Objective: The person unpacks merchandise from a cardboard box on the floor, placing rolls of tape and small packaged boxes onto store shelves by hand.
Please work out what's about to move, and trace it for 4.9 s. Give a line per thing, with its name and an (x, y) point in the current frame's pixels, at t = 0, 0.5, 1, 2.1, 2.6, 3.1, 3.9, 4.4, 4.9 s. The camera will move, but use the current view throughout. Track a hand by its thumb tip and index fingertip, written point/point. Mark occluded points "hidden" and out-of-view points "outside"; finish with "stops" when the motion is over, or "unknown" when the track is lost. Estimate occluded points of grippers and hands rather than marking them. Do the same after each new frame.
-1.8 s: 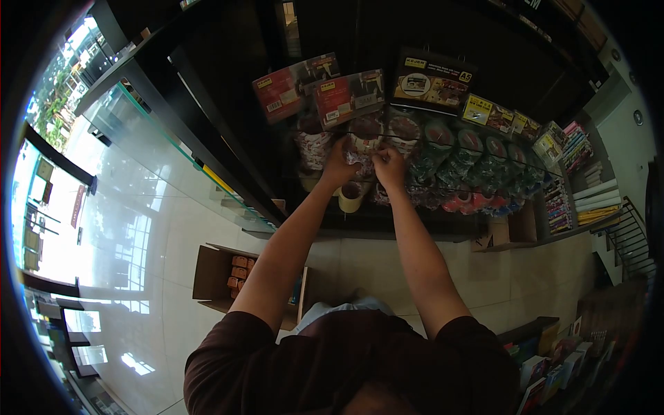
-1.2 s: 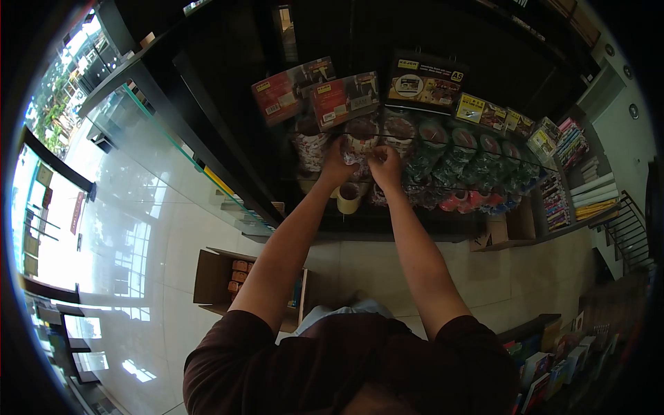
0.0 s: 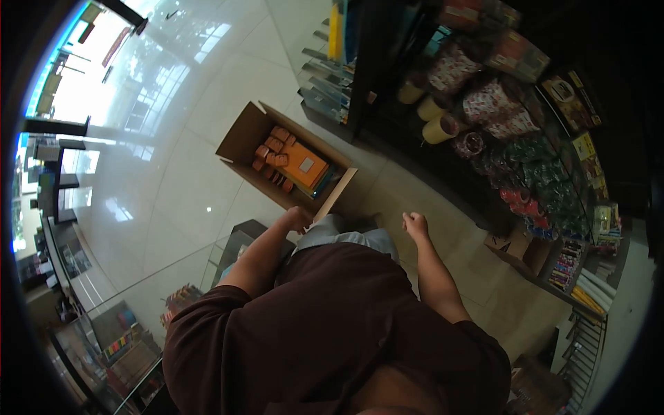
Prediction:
small orange packaged box: (281, 160) (281, 160) (281, 160) (281, 160) (281, 160) (279, 160) (287, 167) (308, 191) (329, 198)
left hand: (313, 222)/(308, 229) (278, 223)/(276, 227) (309, 234)/(310, 237) (300, 240)/(295, 238) (289, 173)/(288, 173) (283, 162)/(275, 164) (283, 165)/(278, 169) (303, 186)/(294, 185) (327, 210)/(316, 188)
right hand: (403, 216)/(406, 223) (372, 224)/(371, 220) (397, 215)/(398, 215) (347, 202)/(347, 198) (302, 179)/(302, 175) (289, 161)/(291, 157) (284, 164)/(287, 164) (309, 196)/(313, 184) (322, 216)/(329, 194)

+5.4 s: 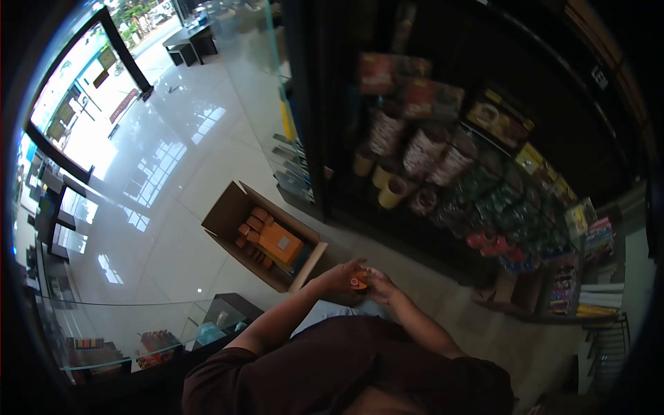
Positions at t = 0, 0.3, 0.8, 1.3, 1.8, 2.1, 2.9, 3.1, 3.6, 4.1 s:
small orange packaged box: (359, 281) (384, 290) (369, 287) (361, 249) (367, 210) (366, 208) (358, 182) stops
left hand: (356, 298)/(365, 260) (381, 304)/(378, 272) (364, 297)/(359, 273) (357, 256)/(355, 240) (359, 239)/(357, 226) (358, 243)/(358, 230) stops
right hand: (361, 275)/(360, 268) (391, 287)/(388, 283) (371, 297)/(374, 280) (362, 255)/(366, 246) (365, 217)/(372, 210) (365, 214)/(370, 209) (358, 188)/(358, 186) (359, 186)/(359, 184) stops

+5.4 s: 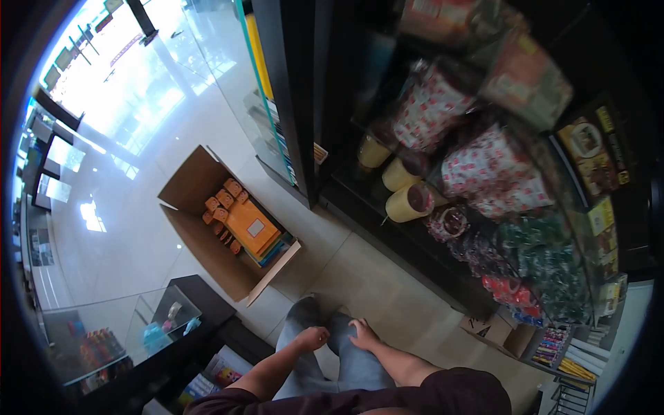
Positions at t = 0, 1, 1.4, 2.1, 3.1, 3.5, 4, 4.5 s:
small orange packaged box: (220, 215) (220, 215) (220, 215) (220, 215) (227, 230) (213, 279) (186, 277) (254, 329)
left hand: (325, 339)/(327, 336) (262, 374)/(259, 369) (205, 331)/(208, 329) (230, 253)/(227, 249) (229, 231)/(227, 230) (217, 281)/(223, 287) (172, 286)/(185, 259) (238, 346)/(253, 314)
right hand: (349, 335)/(351, 324) (352, 332)/(354, 326) (290, 300)/(295, 296) (242, 267)/(243, 268) (240, 263)/(243, 256) (222, 291)/(205, 258) (196, 301)/(211, 267) (263, 357)/(275, 316)

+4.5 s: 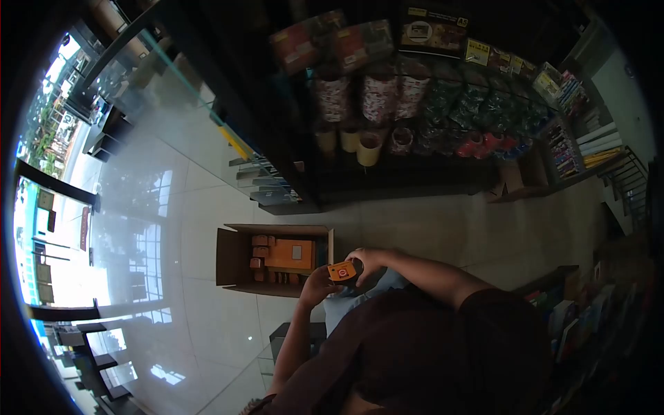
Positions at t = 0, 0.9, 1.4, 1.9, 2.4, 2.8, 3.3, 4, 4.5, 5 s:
small orange packaged box: (341, 271) (402, 248) (377, 238) (354, 196) (345, 184) (342, 178) (331, 152) stops
left hand: (341, 287)/(335, 266) (401, 261)/(390, 246) (378, 248)/(368, 236) (354, 203)/(345, 194) (343, 189)/(336, 179) (346, 191)/(332, 185) (356, 196)/(343, 186) stops
right hand: (360, 286)/(348, 260) (413, 261)/(406, 242) (386, 248)/(381, 229) (362, 202)/(357, 189) (352, 191)/(349, 180) (348, 184)/(346, 174) (335, 158)/(335, 148) stops

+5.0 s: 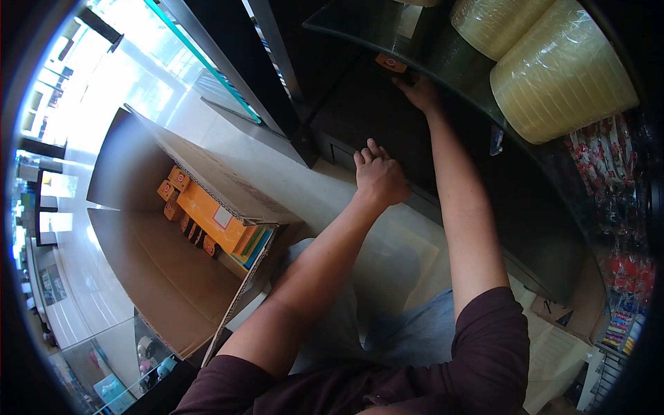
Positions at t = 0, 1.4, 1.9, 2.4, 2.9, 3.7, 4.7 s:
right hand: (391, 79)/(408, 61) (441, 371)/(448, 353) outside outside outside (155, 368)/(167, 352) (174, 182)/(199, 180)

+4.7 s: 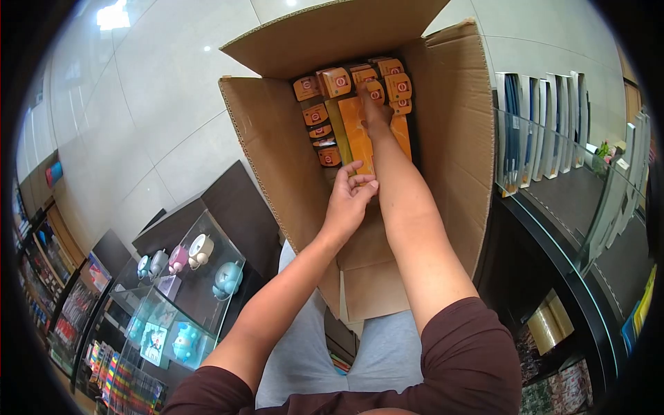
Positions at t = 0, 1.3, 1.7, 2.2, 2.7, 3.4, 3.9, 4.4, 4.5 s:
small orange packaged box: (372, 92) (385, 404) outside outside outside outside outside (454, 396) (460, 388)
left hand: (374, 182)/(361, 165) (387, 377)/(388, 354) outside outside outside outside outside/(438, 412) (436, 397)/(452, 376) (443, 391)/(457, 369)
right hand: (361, 89)/(381, 104) (375, 397)/(397, 370) outside outside outside outside/(437, 405) outside/(445, 408) (437, 397)/(458, 382) (443, 389)/(463, 373)

